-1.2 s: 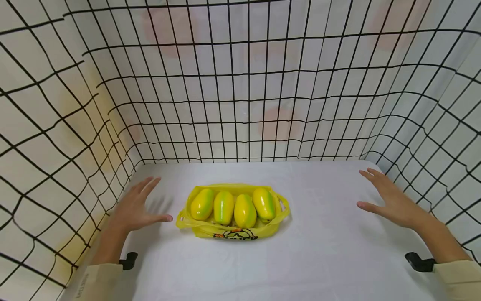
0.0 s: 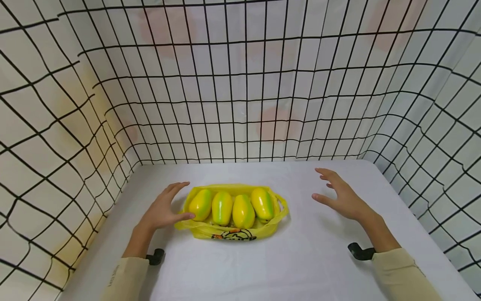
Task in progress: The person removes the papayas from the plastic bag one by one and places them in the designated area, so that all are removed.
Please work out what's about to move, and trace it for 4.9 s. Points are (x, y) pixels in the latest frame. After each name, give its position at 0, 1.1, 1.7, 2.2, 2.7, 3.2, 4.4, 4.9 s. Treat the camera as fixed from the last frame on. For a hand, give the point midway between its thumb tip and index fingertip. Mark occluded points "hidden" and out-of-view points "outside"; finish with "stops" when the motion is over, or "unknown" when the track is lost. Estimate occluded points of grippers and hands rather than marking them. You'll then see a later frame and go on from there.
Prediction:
yellow-green papaya: (262, 204) (262, 204) (263, 203) (262, 203) (264, 202) (267, 202) (291, 197) (299, 199)
left hand: (196, 198) (205, 204) (205, 209) stops
right hand: (317, 182) (273, 193) (266, 197) (264, 200) (266, 198) (269, 196) (296, 192) (303, 193)

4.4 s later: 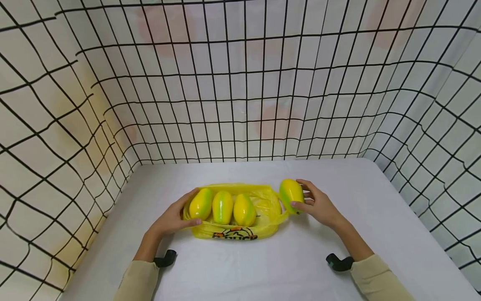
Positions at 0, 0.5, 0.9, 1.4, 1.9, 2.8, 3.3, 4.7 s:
yellow-green papaya: (292, 196) (300, 198) (300, 202) (299, 204) stops
right hand: (296, 191) (303, 192) (303, 195) (302, 197) (301, 196) (304, 185) (291, 183) (247, 200)

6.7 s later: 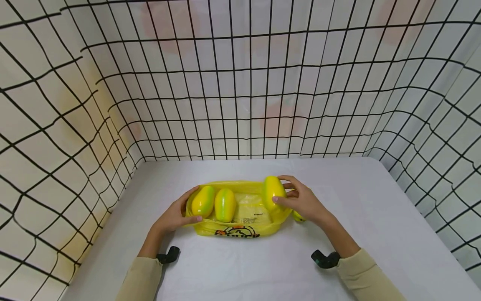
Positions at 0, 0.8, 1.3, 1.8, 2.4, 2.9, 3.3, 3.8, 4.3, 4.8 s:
yellow-green papaya: (274, 194) (297, 191) (312, 189) (324, 191) (325, 203) stops
right hand: (278, 188) (302, 183) (317, 181) (328, 183) (328, 194) (326, 195) (327, 196) (327, 195) (332, 189) (333, 182)

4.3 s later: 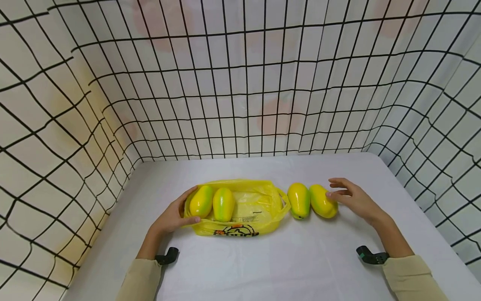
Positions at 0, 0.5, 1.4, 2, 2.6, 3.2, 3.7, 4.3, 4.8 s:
right hand: (331, 186) (331, 179) (302, 177) (276, 181) (252, 189) (235, 195) (227, 196) stops

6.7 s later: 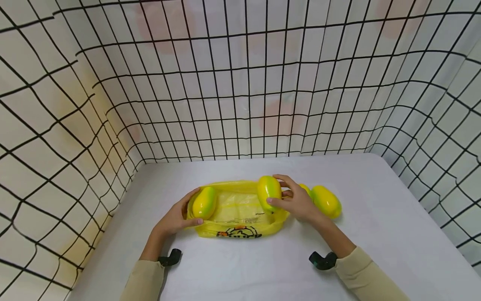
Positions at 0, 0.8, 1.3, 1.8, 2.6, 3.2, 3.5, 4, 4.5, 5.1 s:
yellow-green papaya: (270, 194) (285, 194) (298, 193) (318, 190) (344, 189) (349, 194) (349, 195) (350, 201) stops
right hand: (273, 187) (289, 188) (302, 186) (322, 181) (349, 180) (353, 184) (354, 186) (352, 192) (351, 192) (356, 188)

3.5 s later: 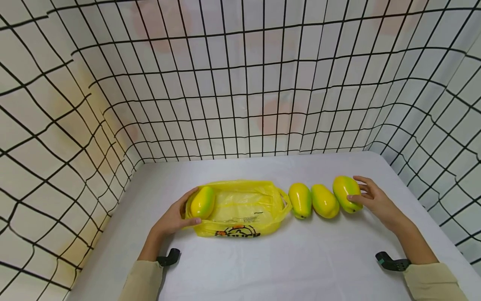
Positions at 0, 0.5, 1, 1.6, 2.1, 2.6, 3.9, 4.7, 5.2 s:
right hand: (353, 184) (351, 191) (350, 191) (355, 187) (355, 180) (343, 174) (297, 174) (267, 180) (252, 183)

